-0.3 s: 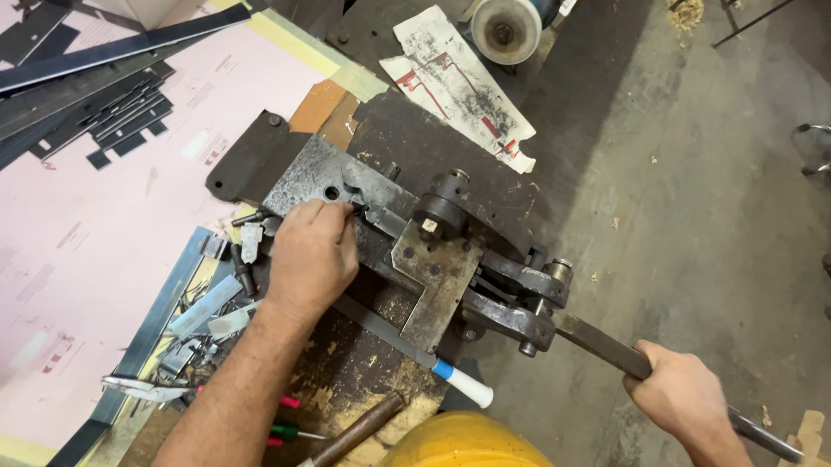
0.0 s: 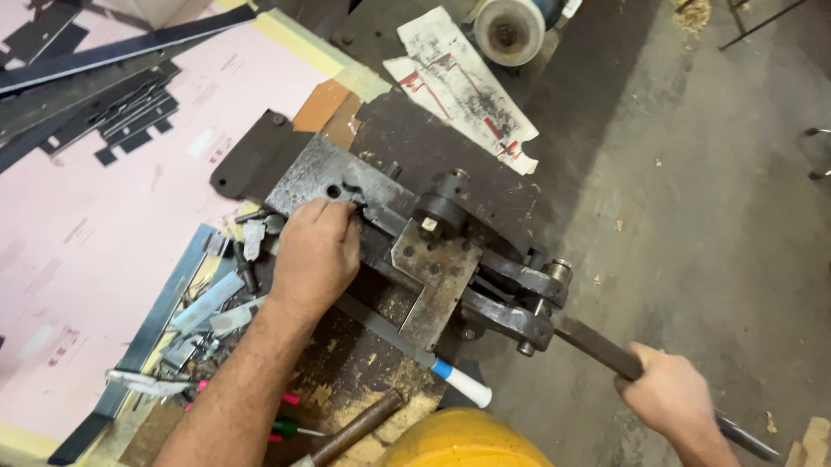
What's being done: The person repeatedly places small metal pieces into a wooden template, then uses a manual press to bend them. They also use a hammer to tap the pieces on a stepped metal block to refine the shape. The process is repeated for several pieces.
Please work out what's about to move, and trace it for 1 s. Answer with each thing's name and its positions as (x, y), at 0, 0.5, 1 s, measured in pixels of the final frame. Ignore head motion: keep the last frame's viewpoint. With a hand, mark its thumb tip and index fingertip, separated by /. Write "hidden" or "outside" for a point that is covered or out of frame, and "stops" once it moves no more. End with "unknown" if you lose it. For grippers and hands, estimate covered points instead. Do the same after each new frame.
long metal press lever: (665, 384) (627, 391) (557, 396)
left hand: (354, 223)/(350, 215) (349, 227)/(349, 219) outside
right hand: (621, 381)/(622, 370) (590, 384)/(590, 370) (518, 392)/(539, 361)

